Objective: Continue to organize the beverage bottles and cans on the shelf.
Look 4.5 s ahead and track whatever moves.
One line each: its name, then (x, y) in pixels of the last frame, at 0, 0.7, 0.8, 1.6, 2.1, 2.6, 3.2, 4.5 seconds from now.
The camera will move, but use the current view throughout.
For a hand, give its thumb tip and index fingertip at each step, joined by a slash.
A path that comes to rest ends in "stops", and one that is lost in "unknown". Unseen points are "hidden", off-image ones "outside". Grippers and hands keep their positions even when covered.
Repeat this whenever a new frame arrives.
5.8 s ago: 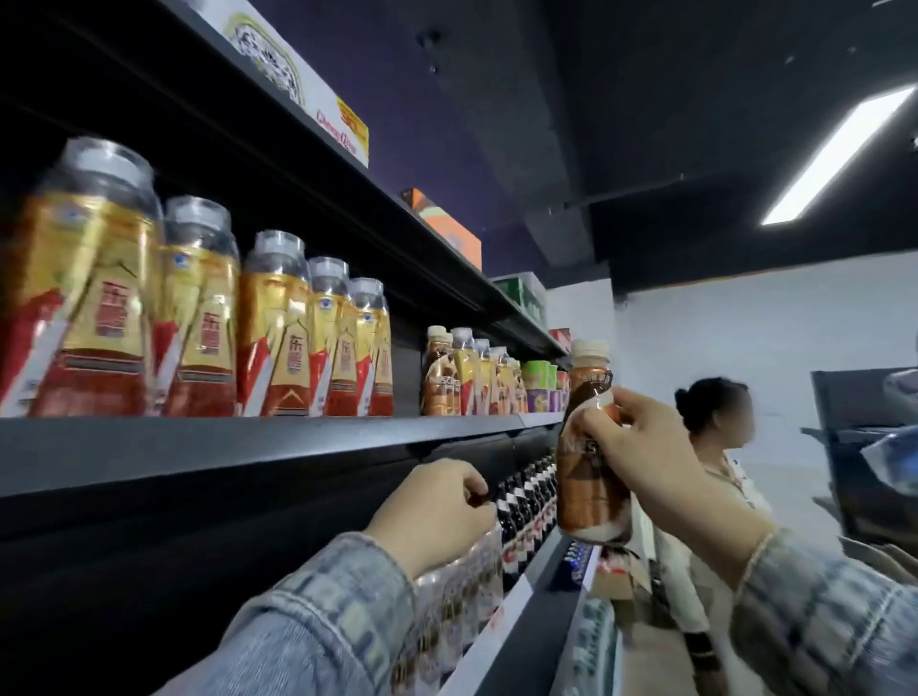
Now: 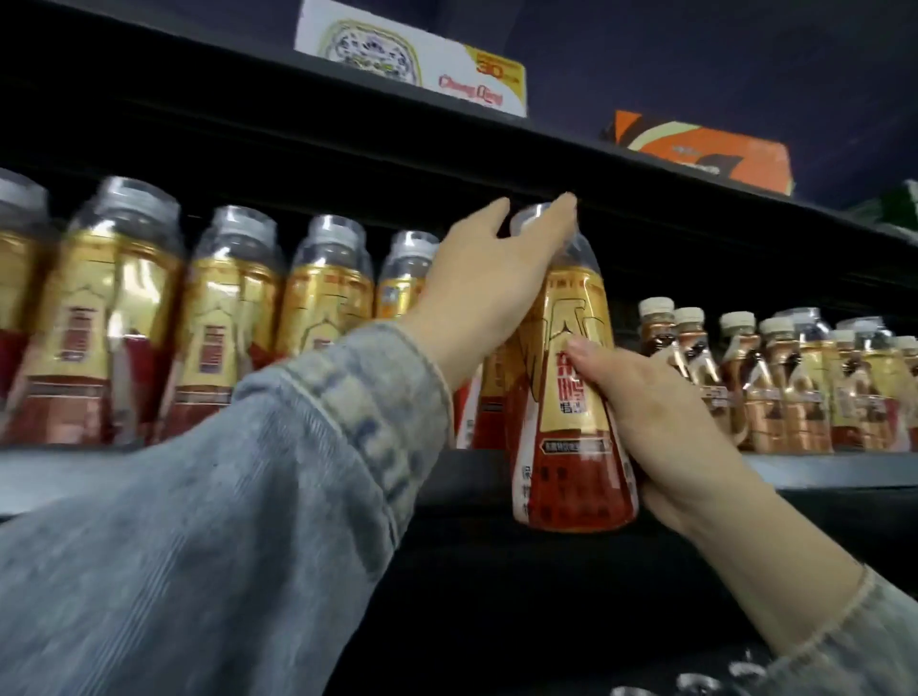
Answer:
gold and red Dongpeng drink bottle: (569, 373) hidden hidden hidden outside outside outside outside

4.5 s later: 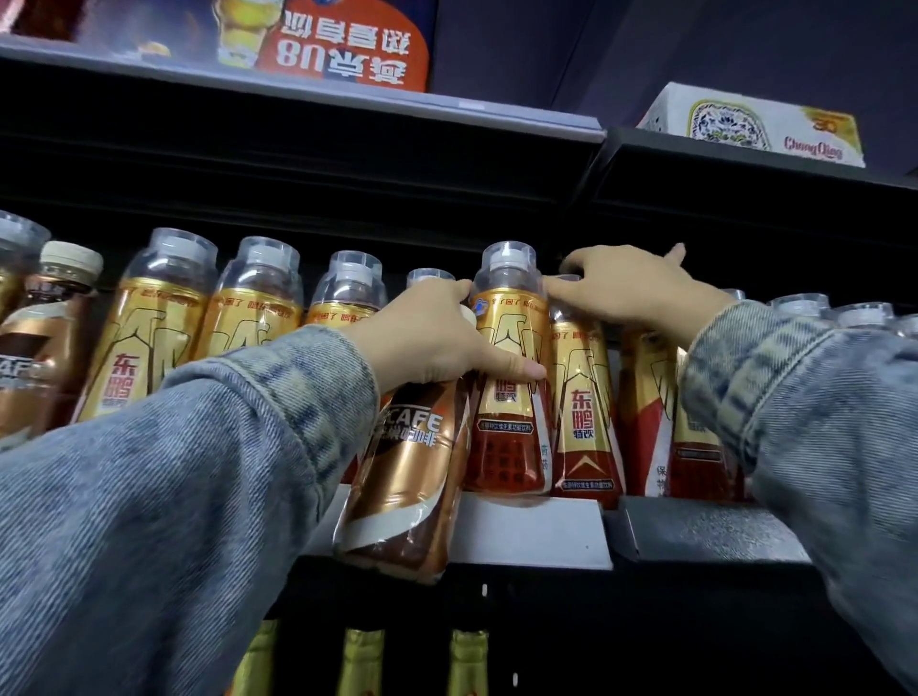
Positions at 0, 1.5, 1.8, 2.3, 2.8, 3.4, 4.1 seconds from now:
brown Nescafe coffee bottle: (412, 445) (358, 408) (354, 424) (343, 428) (331, 460) (565, 518) outside
gold and red Dongpeng drink bottle: (581, 395) (601, 395) (601, 395) (601, 395) (601, 395) (601, 395) hidden
left hand: (548, 369)/(502, 317) (481, 313)/(435, 232) (464, 356)/(423, 255) (454, 350)/(419, 247) (455, 337)/(406, 214) (734, 278)/(588, 149) outside
right hand: (532, 261)/(567, 268) (467, 271)/(506, 298) (454, 294)/(486, 304) (458, 290)/(486, 311) (484, 252)/(491, 233) (505, 663)/(531, 583) outside

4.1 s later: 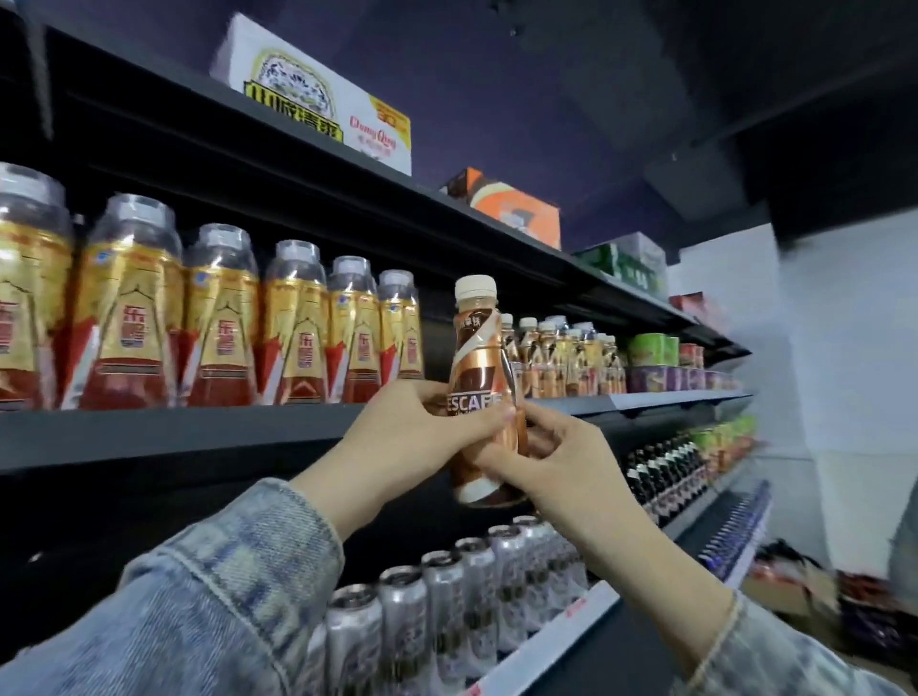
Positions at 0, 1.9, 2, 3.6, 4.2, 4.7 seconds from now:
brown Nescafe coffee bottle: (483, 393) (574, 309) hidden hidden (590, 373) hidden
gold and red Dongpeng drink bottle: (562, 357) (562, 364) (569, 361) (631, 378) (609, 391) (570, 384)
left hand: (519, 408)/(495, 414) (594, 279)/(571, 283) unknown
right hand: (466, 451)/(475, 412) (564, 316)/(561, 312) (579, 309)/(576, 305) (635, 328)/(642, 336) (606, 333)/(603, 332) (556, 309)/(535, 311)

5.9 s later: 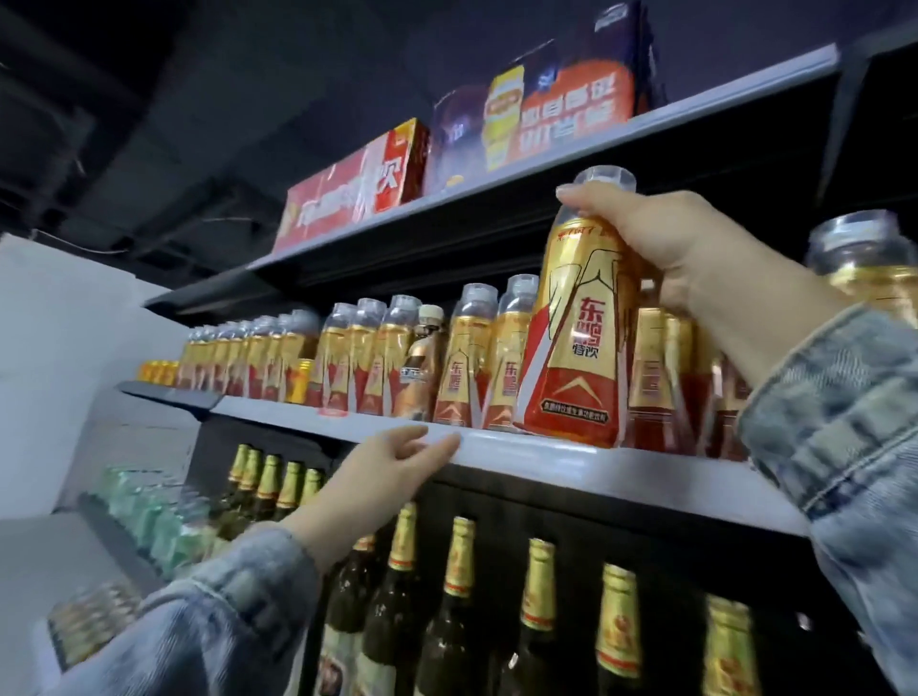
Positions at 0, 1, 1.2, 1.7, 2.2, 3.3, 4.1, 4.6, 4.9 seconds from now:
gold and red Dongpeng drink bottle: (584, 310) (443, 331) (435, 318) (437, 343) (444, 364) hidden hidden hidden hidden
brown Nescafe coffee bottle: (420, 364) (424, 363) (390, 333) (355, 350) (358, 356) (645, 400) hidden hidden hidden
left hand: (465, 427)/(442, 414) (424, 310)/(422, 328) (378, 276)/(390, 293) (347, 290)/(364, 294) (348, 293)/(363, 307) (474, 339)/(606, 352) unknown
right hand: (547, 188)/(575, 221) (394, 254)/(445, 261) (395, 248)/(429, 259) (395, 286)/(446, 277) (410, 304)/(448, 291) (590, 364)/(627, 375) unknown

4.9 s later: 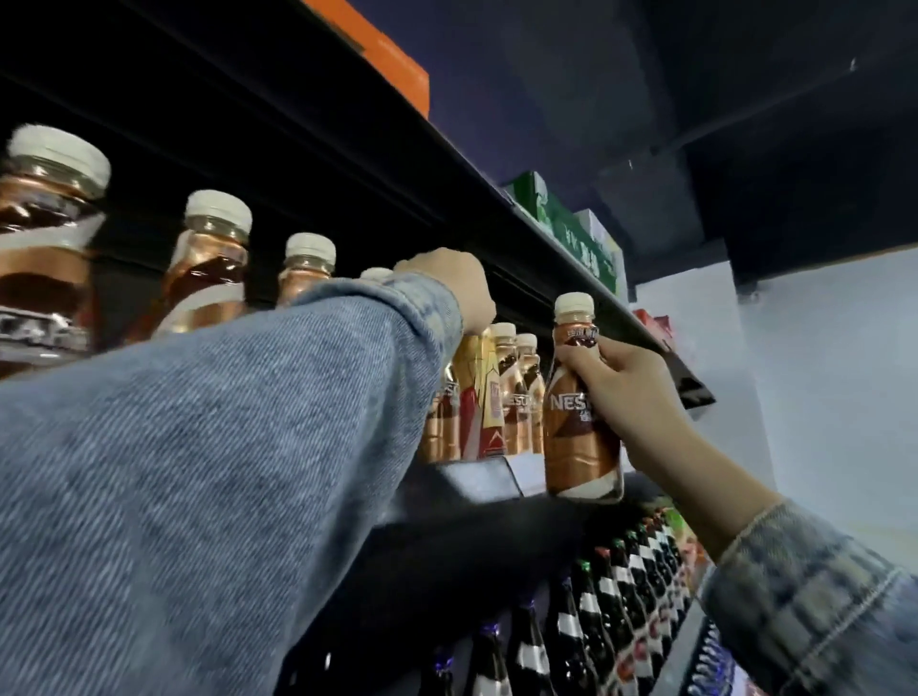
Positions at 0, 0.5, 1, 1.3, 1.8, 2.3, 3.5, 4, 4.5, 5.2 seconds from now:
brown Nescafe coffee bottle: (581, 402) (571, 381) hidden hidden hidden (431, 403) hidden hidden hidden hidden
left hand: (490, 292)/(464, 312) (503, 312)/(479, 316) unknown
right hand: (557, 345)/(555, 369) (562, 333)/(551, 351) unknown

